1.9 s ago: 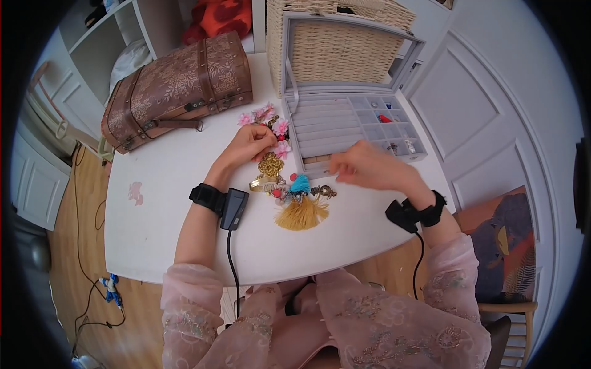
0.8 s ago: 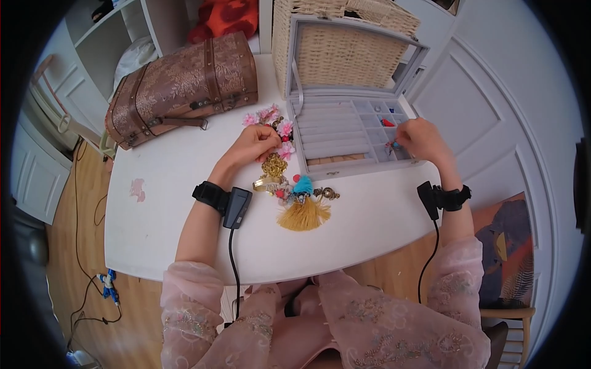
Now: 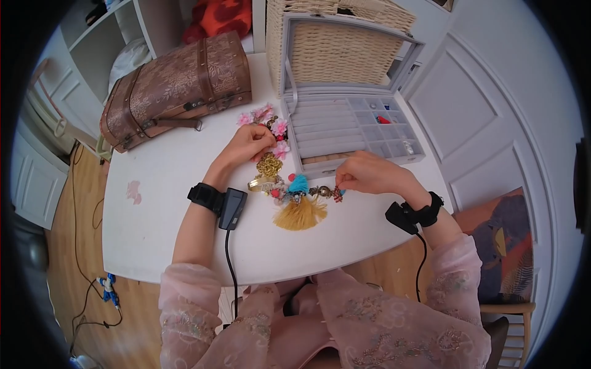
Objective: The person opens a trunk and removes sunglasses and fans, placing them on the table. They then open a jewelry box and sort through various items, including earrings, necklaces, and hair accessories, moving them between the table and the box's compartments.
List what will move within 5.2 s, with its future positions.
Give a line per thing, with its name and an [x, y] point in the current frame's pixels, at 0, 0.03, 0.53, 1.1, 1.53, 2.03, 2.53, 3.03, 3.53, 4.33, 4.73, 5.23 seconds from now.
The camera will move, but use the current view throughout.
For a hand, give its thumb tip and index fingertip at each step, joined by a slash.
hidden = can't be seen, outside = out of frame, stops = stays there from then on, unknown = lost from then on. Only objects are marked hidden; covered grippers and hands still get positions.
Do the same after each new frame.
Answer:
red and turquoise tassel earring: [383, 120] [383, 120] [381, 118] [370, 113] [295, 144] [286, 168] stops
round pearl ring: [373, 105] [373, 105] [373, 105] [373, 105] [373, 105] [373, 105] [373, 106] [359, 96] [268, 173] [253, 172] stops
left hand: [273, 141]/[273, 148] [273, 141]/[273, 148] [274, 141]/[273, 148] [273, 141]/[273, 149] [274, 140]/[273, 148] [273, 140]/[272, 148] [273, 140]/[273, 148] [273, 139]/[272, 147] [272, 137]/[272, 146] [267, 129]/[270, 139] stops
right hand: [347, 186]/[345, 185] [347, 185]/[346, 183] [384, 119]/[389, 115] [371, 110]/[376, 110] [297, 139]/[303, 136] [309, 143]/[312, 140] [377, 104]/[378, 104] [364, 95]/[366, 93] [278, 176]/[282, 172] [286, 148]/[285, 145] [405, 125]/[407, 123] [406, 130]/[405, 126]

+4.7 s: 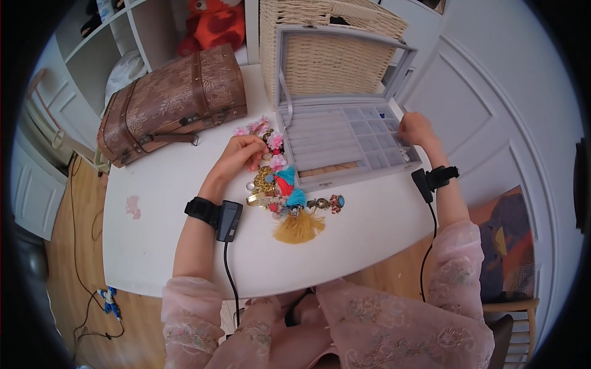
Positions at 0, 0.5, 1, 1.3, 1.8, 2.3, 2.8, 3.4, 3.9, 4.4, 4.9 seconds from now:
small pink and green earring: [402, 137] [398, 136] [352, 193] [357, 196] stops
white crystal earring: [405, 155] [405, 155] [405, 155] [405, 155] [405, 156] [390, 166] [375, 192] stops
small gold ring: hidden hidden hidden hidden hidden hidden hidden [390, 126] [386, 121] [351, 197] [354, 201]
right hand: [401, 132]/[402, 131] [401, 137]/[400, 134] [359, 192]/[360, 186] [376, 168]/[377, 166] [409, 155]/[406, 152] [401, 164]/[401, 161] [389, 171]/[388, 169] [392, 129]/[393, 125] [390, 125]/[392, 122] [355, 197]/[352, 190] [370, 129]/[371, 127]

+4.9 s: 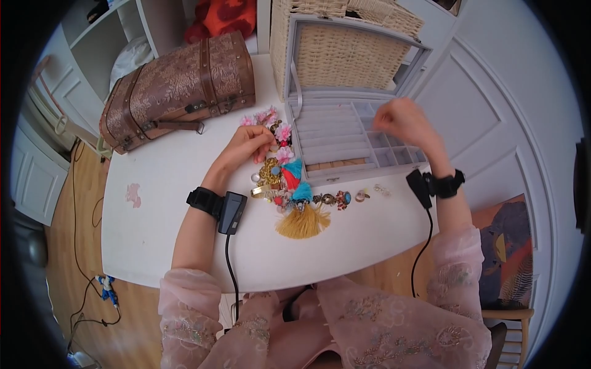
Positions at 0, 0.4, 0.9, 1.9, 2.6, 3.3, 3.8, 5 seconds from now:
dark blue pom-pom earring: [393, 110] [392, 108] [395, 105] [330, 212] stops
right hand: [381, 125]/[382, 123] [395, 112]/[393, 110] [396, 105]/[397, 102] [332, 212]/[334, 200] [358, 140]/[362, 140] [366, 139]/[370, 140] [365, 141]/[369, 142] [369, 137]/[373, 136]

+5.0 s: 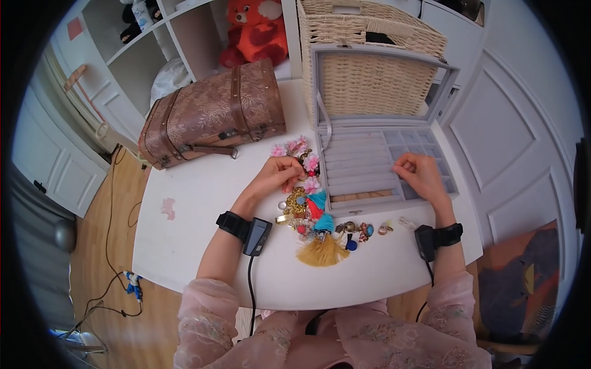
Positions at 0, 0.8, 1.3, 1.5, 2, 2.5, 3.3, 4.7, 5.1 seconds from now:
small pink flower hair clip: [311, 162] [311, 162] [311, 162] [311, 162] [311, 162] [311, 162] [311, 162] [310, 168] [338, 131]

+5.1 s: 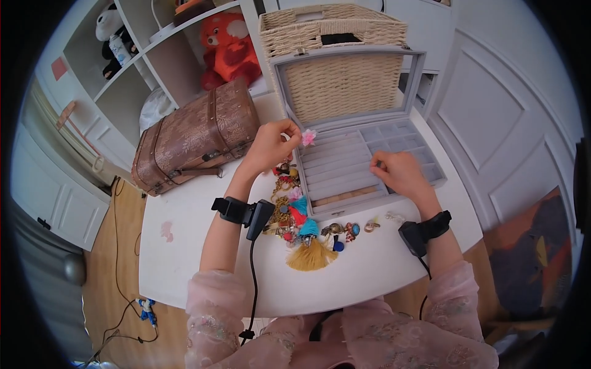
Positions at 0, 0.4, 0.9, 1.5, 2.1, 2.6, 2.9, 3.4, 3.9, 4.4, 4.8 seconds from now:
small pink flower hair clip: [308, 137] [312, 137] [306, 134] [306, 133] [289, 139] [308, 140] [310, 147] stops
left hand: [298, 138]/[296, 142] [303, 135]/[301, 138] [298, 134]/[295, 137] [304, 132]/[296, 136] [283, 135]/[287, 137] [305, 141]/[307, 140] [304, 144]/[305, 146] [302, 144]/[305, 140] [299, 148]/[309, 141] [299, 149]/[309, 142] [273, 148]/[275, 144]

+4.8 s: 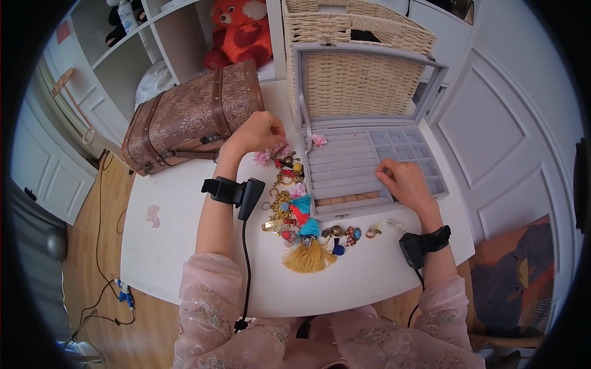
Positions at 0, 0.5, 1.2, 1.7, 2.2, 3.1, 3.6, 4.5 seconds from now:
pink flower cluster hair ornament: [271, 153] [273, 155] [272, 146] [318, 148] [338, 168] [355, 162] [356, 154] [349, 144]
left hand: [280, 139]/[282, 135] [278, 147]/[284, 140] [274, 126]/[268, 125] [315, 125]/[310, 127] [336, 147]/[332, 147] [323, 142]/[323, 139] [334, 171]/[341, 147] [333, 180]/[343, 148]
right hand: [379, 174]/[384, 173] [380, 174]/[385, 173] [380, 174]/[384, 173] [380, 174]/[384, 174] [377, 170]/[378, 158] [377, 171]/[375, 166] [374, 168]/[375, 163] [359, 182]/[361, 158]

